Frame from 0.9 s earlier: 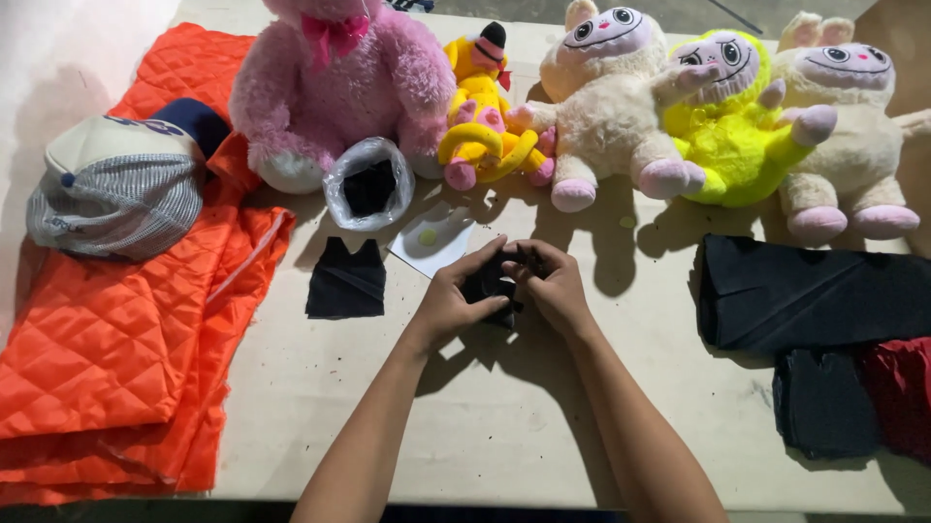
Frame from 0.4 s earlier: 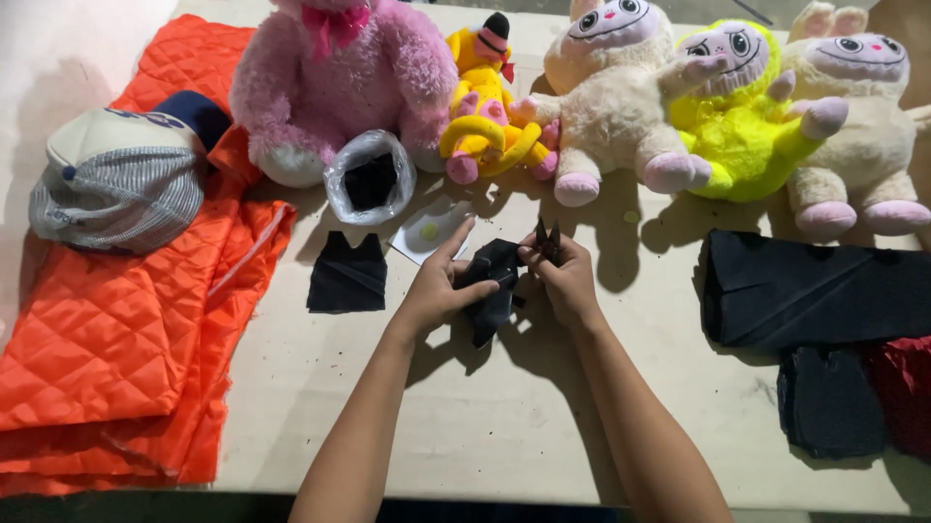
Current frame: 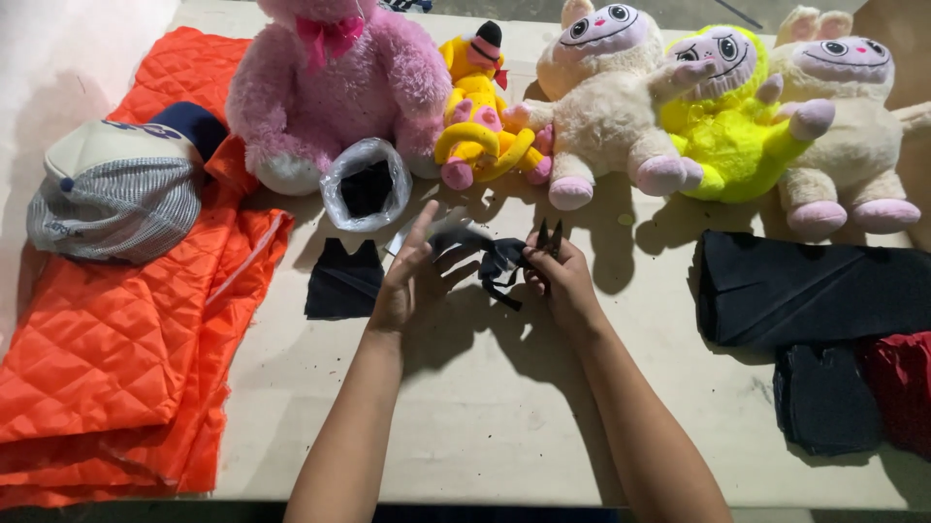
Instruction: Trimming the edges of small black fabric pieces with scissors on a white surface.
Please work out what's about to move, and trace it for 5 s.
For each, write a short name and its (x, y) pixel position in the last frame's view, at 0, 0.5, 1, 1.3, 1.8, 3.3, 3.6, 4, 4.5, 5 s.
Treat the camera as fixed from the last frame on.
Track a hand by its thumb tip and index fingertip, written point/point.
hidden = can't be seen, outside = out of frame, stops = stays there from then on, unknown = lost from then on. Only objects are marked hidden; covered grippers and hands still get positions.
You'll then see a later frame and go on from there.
small black fabric piece: (502, 261) (495, 273) (492, 270) (499, 277) (486, 275) (456, 236) (465, 247) (456, 246) (468, 246) (468, 243)
small black snip scissors: (548, 244) (539, 258) (541, 262) (546, 256) (526, 290) (540, 271) (534, 265) (494, 272) stops
left hand: (426, 244)/(432, 198) (456, 254)/(468, 224) (472, 273)/(473, 242) (449, 237)/(477, 295) (486, 256)/(501, 287) (454, 249)/(414, 223) (458, 253)/(450, 207) (458, 252)/(439, 207) (472, 262)/(452, 207) (472, 263)/(446, 204)
right hand: (526, 250)/(528, 247) (522, 272)/(521, 265) (528, 281)/(527, 275) (527, 272)/(527, 268) (494, 300)/(492, 292) (514, 258)/(515, 252) (510, 252)/(520, 240) (506, 260)/(490, 282) (500, 262)/(486, 289) (497, 263)/(482, 286)

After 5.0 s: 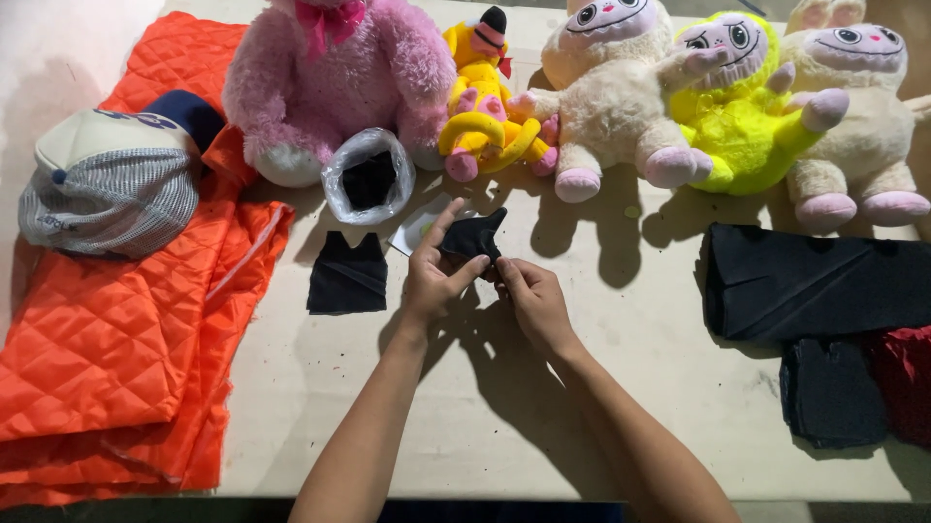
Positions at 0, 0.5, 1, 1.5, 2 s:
small black fabric piece: (473, 237) (473, 235) (474, 233) (473, 234) (494, 263)
small black snip scissors: (496, 272) (497, 273) (502, 272) (505, 274) (542, 250)
left hand: (478, 257)/(450, 197) (484, 262)/(451, 193) (485, 263)/(447, 191) (489, 266)/(448, 191) (484, 284)/(493, 224)
right hand: (502, 257)/(487, 281) (506, 257)/(489, 279) (506, 257)/(490, 266) (513, 256)/(497, 266) (530, 244)/(520, 237)

